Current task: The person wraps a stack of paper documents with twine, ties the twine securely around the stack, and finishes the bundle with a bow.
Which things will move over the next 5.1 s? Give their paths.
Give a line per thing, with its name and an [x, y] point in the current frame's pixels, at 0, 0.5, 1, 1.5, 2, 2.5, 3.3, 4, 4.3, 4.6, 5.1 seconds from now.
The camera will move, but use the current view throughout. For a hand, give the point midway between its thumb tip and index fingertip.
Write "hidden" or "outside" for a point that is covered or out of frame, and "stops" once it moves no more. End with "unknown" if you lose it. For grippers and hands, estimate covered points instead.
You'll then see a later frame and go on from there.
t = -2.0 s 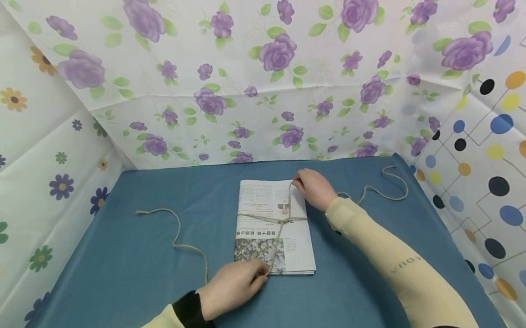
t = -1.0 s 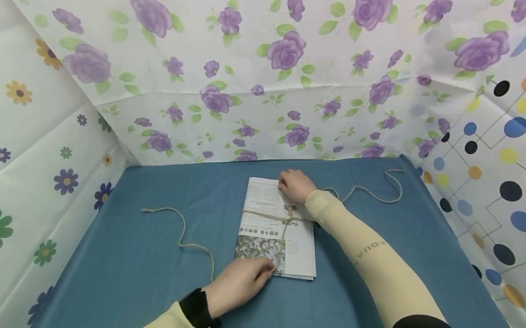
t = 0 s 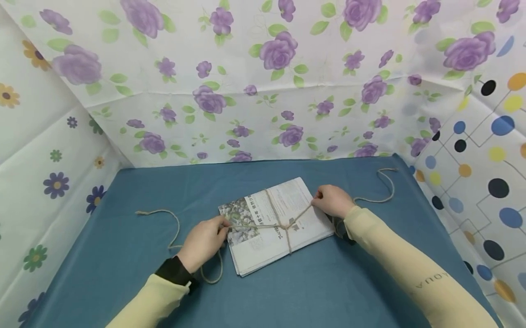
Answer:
length of beige twine: [284, 227] [279, 230] [282, 227] [276, 221] stops
left hand: [228, 226] [225, 214] [228, 215] [224, 219] [224, 219] [227, 220] [226, 211] [228, 217] [228, 218] [228, 213] [231, 210]
right hand: [310, 201] [314, 212] [317, 204] [321, 203] [316, 208] [316, 209] [314, 205] [312, 210] [311, 209] [310, 204] [309, 202]

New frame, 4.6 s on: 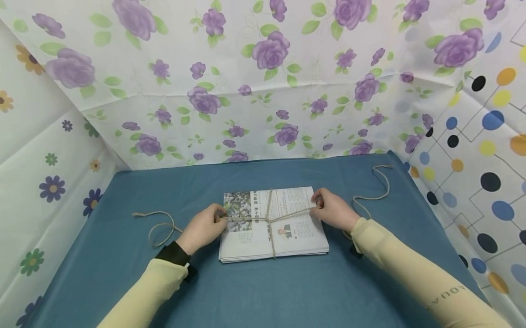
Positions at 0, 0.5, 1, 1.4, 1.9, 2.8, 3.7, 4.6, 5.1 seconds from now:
stack of folded newspapers: [272, 223] [272, 223] [271, 216] [269, 221] [269, 221] [265, 201] [264, 220] [263, 214] [262, 214]
length of beige twine: [269, 220] [270, 221] [269, 216] [268, 221] [265, 222] [268, 201] [265, 220] [265, 214] [264, 214]
left hand: [224, 213] [227, 210] [222, 203] [221, 210] [217, 210] [208, 199] [219, 223] [222, 219] [209, 217]
right hand: [306, 203] [305, 200] [308, 195] [306, 209] [305, 208] [307, 193] [301, 216] [297, 212] [322, 208]

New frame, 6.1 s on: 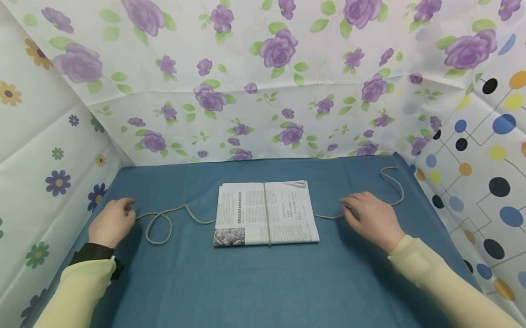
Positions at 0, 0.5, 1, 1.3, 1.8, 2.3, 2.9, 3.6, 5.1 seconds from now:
stack of folded newspapers: [265, 212] [265, 212] [265, 212] [265, 212] [265, 212] [265, 212] [265, 212] [262, 214] [255, 215]
length of beige twine: [267, 213] [267, 213] [267, 213] [267, 214] [268, 214] [268, 214] [267, 203] [263, 203] [256, 211]
left hand: [136, 206] [135, 219] [134, 186] [158, 166] [216, 157] [241, 166] [235, 205] [236, 215] [234, 216]
right hand: [335, 205] [293, 225] [275, 213] [272, 204] [258, 187] [254, 172] [317, 148] [349, 160] [353, 197]

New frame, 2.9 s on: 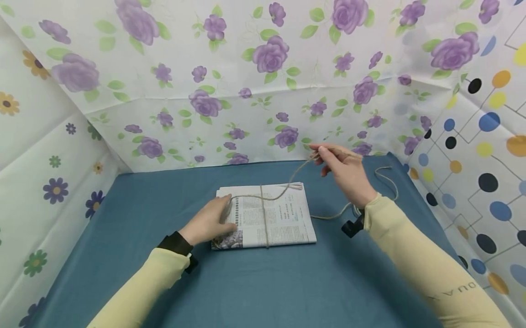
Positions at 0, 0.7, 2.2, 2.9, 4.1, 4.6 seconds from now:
stack of folded newspapers: [263, 215] [259, 216] [252, 217] stops
length of beige twine: [264, 205] [260, 206] [254, 214] stops
left hand: [232, 208] [233, 218] [231, 219] [250, 219] [298, 245] [288, 230]
right hand: [311, 149] [343, 160] [348, 197] [351, 189] [382, 179] [373, 164]

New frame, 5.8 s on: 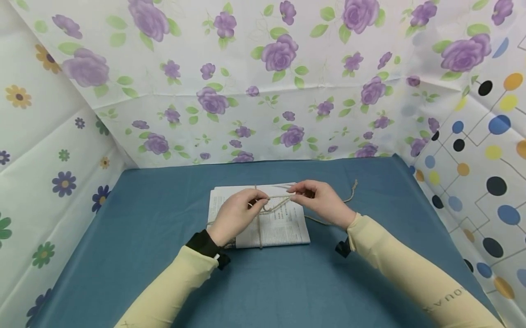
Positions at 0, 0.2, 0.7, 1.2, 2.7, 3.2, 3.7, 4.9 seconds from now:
left hand: [265, 200] [253, 194] [234, 188] [234, 192] [239, 201] [238, 201] [246, 207] [251, 194]
right hand: [287, 194] [288, 195] [286, 192] [266, 208] [257, 211] [256, 207] [261, 218] [274, 224]

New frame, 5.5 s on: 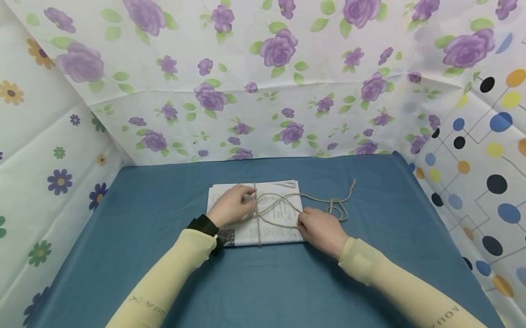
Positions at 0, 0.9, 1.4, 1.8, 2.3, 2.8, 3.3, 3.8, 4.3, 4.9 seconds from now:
left hand: [255, 197] [284, 195] [253, 192] [252, 207] [279, 205] [286, 206] [267, 193] [247, 205] [259, 199] [263, 199]
right hand: [296, 225] [297, 225] [325, 222] [352, 221] [335, 214] [286, 231] [298, 227] [319, 226] [339, 221] [284, 216]

